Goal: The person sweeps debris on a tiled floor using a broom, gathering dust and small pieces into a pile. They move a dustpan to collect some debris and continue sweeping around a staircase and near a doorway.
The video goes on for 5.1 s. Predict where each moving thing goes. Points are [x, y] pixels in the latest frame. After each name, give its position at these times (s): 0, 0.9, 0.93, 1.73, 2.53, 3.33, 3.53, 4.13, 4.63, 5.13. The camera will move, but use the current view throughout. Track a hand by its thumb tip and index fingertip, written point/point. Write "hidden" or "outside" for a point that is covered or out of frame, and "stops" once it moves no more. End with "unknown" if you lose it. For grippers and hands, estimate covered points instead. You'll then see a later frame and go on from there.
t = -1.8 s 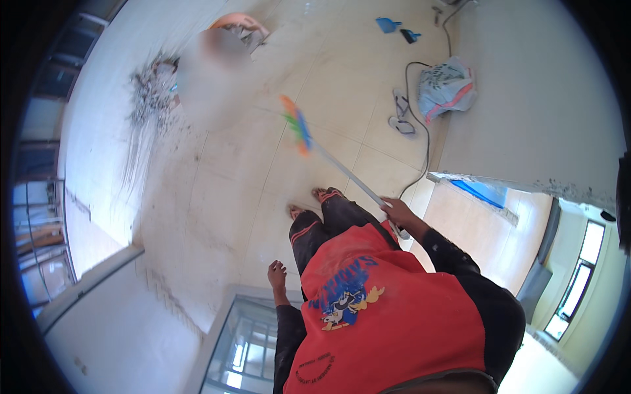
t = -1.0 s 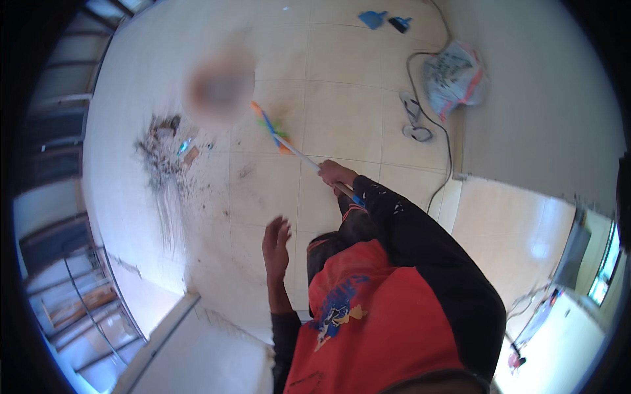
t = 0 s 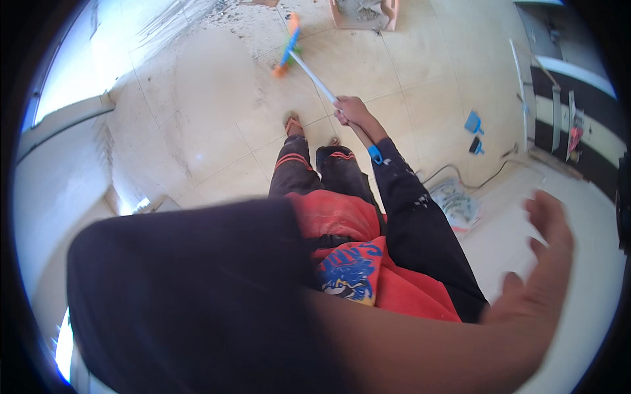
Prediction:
broom with orange and green bristles: [311, 75] [275, 220] [274, 226] [241, 90] [177, 133] [131, 195] [137, 150] [127, 148] [110, 155] [143, 55]
left hand: [431, 273]/[458, 255] [359, 226]/[360, 226] [362, 227]/[364, 226] [282, 261]/[284, 258] [233, 268]/[236, 265] [172, 249]/[175, 246] [177, 241]/[181, 239] [162, 231]/[166, 229] [136, 220]/[141, 219] [116, 180]/[121, 179]
right hand: [336, 108]/[334, 111] [313, 175]/[307, 174] [307, 184]/[302, 183] [312, 61]/[310, 56] [199, 115]/[196, 108] [144, 175]/[147, 173] [156, 132]/[158, 128] [149, 142]/[149, 135] [125, 138]/[129, 136] [159, 57]/[161, 51]

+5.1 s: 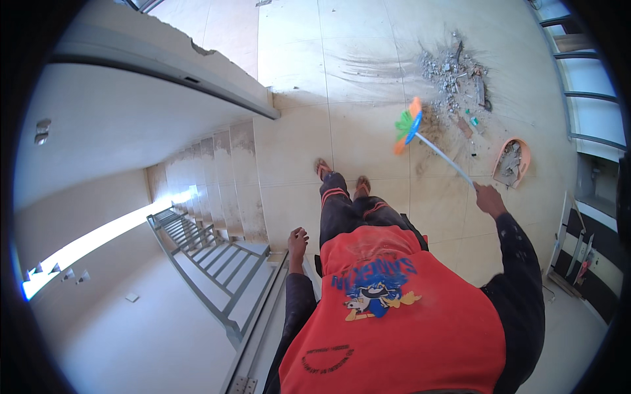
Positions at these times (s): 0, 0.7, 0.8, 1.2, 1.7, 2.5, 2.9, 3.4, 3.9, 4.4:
broom with orange and green bristles: [436, 150] [434, 117] [447, 114] [347, 56] [444, 78] outside [417, 26] outside outside [434, 0]
left hand: [302, 231]/[301, 230] [254, 157]/[255, 158] [255, 156]/[256, 157] [287, 130]/[287, 134] [297, 117]/[296, 121] [257, 27]/[256, 32] [276, 25]/[276, 30] outside/[301, 1] outside outside
right hand: [479, 193]/[474, 182] [465, 158]/[464, 152] [474, 159]/[473, 153] [409, 101]/[403, 94] [486, 117]/[482, 113] [359, 8]/[357, 10] [439, 55]/[440, 56] [416, 9]/[416, 7] outside [434, 3]/[438, 8]

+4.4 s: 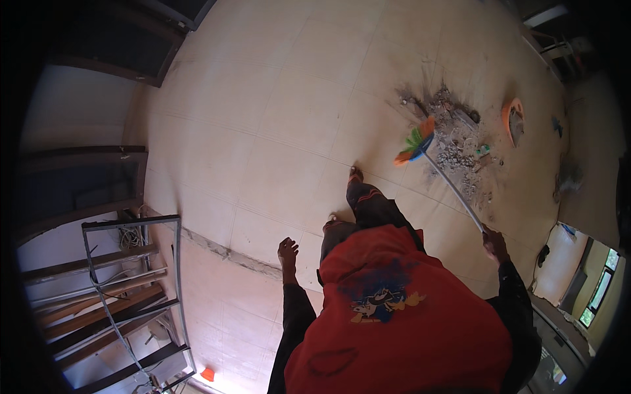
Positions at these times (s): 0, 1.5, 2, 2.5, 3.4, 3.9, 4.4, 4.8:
broom with orange and green bristles: [444, 176] [359, 29] [371, 2] [453, 50] [476, 56] [490, 43] [516, 13] [501, 7]
left hand: [288, 241]/[288, 238] [281, 80]/[280, 84] [269, 67]/[269, 72] outside outside outside/[399, 1] [475, 5]/[471, 8] [499, 13]/[498, 14]
right hand: [485, 234]/[485, 225] [389, 85]/[388, 78] [387, 30]/[387, 29] [456, 107]/[459, 105] [477, 101]/[476, 100] [467, 62]/[466, 69] [503, 18]/[506, 24] [516, 21]/[516, 28]

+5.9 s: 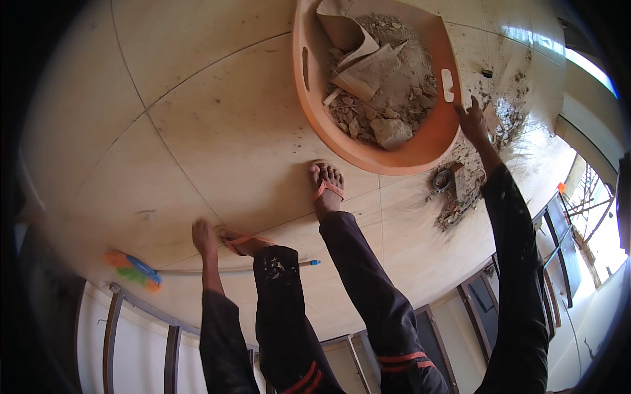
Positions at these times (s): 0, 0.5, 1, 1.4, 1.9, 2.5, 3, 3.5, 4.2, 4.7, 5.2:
broom with orange and green bristles: [187, 272] [187, 272] [187, 272] [187, 272] [187, 272] [153, 264] [198, 310] outside hidden [516, 335] hidden
orange plastic dustpan tub with rubble: [377, 84] [379, 85] [219, 185] [145, 247] [148, 242] [142, 239] stops
left hand: [207, 221]/[206, 222] [304, 98]/[292, 94] [180, 237]/[177, 237] [144, 280]/[144, 280] [145, 271]/[146, 270] [239, 258]/[244, 259] [241, 315]/[249, 313] [197, 389]/[201, 381] [122, 341]/[135, 333] [170, 362]/[174, 356] unknown
right hand: [456, 104]/[472, 95] [457, 108]/[463, 105] [327, 164]/[329, 155] [148, 228]/[158, 220] [148, 212]/[155, 203] [350, 286]/[353, 273] [335, 341]/[331, 330] outside outside [495, 367]/[500, 354] outside

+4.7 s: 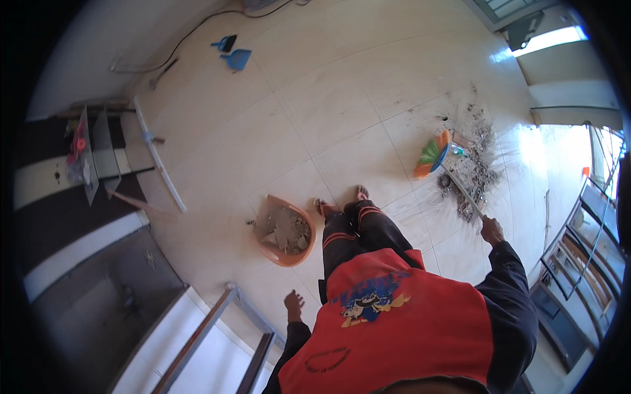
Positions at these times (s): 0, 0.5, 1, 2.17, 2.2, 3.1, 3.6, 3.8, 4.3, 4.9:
broom with orange and green bristles: [455, 180] [340, 124] [418, 136] [443, 116] [451, 119] [442, 74] [487, 106] [471, 53] [489, 95] [461, 116]
left hand: [293, 291]/[295, 290] [287, 180]/[286, 180] [271, 198]/[271, 200] [290, 88]/[288, 91] [294, 87]/[292, 91] outside/[325, 0] [373, 16]/[367, 20] [403, 10]/[398, 13] [420, 0]/[415, 2] [460, 22]/[456, 22]
right hand: [486, 224]/[486, 219] [407, 178]/[395, 163] [460, 185]/[453, 175] [465, 153]/[460, 149] [474, 157]/[470, 155] [463, 110]/[460, 108] [499, 143]/[496, 141] [477, 82]/[475, 79] [493, 109]/[490, 111] [439, 45]/[442, 60]

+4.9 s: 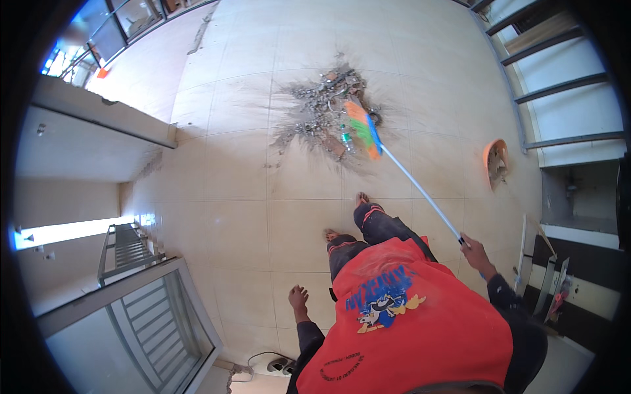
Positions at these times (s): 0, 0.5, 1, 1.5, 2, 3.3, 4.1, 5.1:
broom with orange and green bristles: [407, 175] [433, 182] [391, 128] [394, 191] [355, 140] [437, 54] [494, 48] outside
pile of dust and rubble: [327, 110] [327, 110] [327, 110] [327, 110] [328, 102] [328, 93] stops
left hand: [297, 285]/[298, 285] [295, 244]/[294, 244] [298, 232]/[296, 234] [254, 204]/[256, 205] [250, 190]/[250, 193] [345, 140]/[343, 146] [398, 52]/[396, 53] outside
right hand: [463, 247]/[463, 232] [437, 215]/[438, 213] [422, 169]/[418, 166] [398, 221]/[400, 227] [375, 200]/[375, 194] [481, 92]/[473, 91] [507, 40]/[501, 40] outside

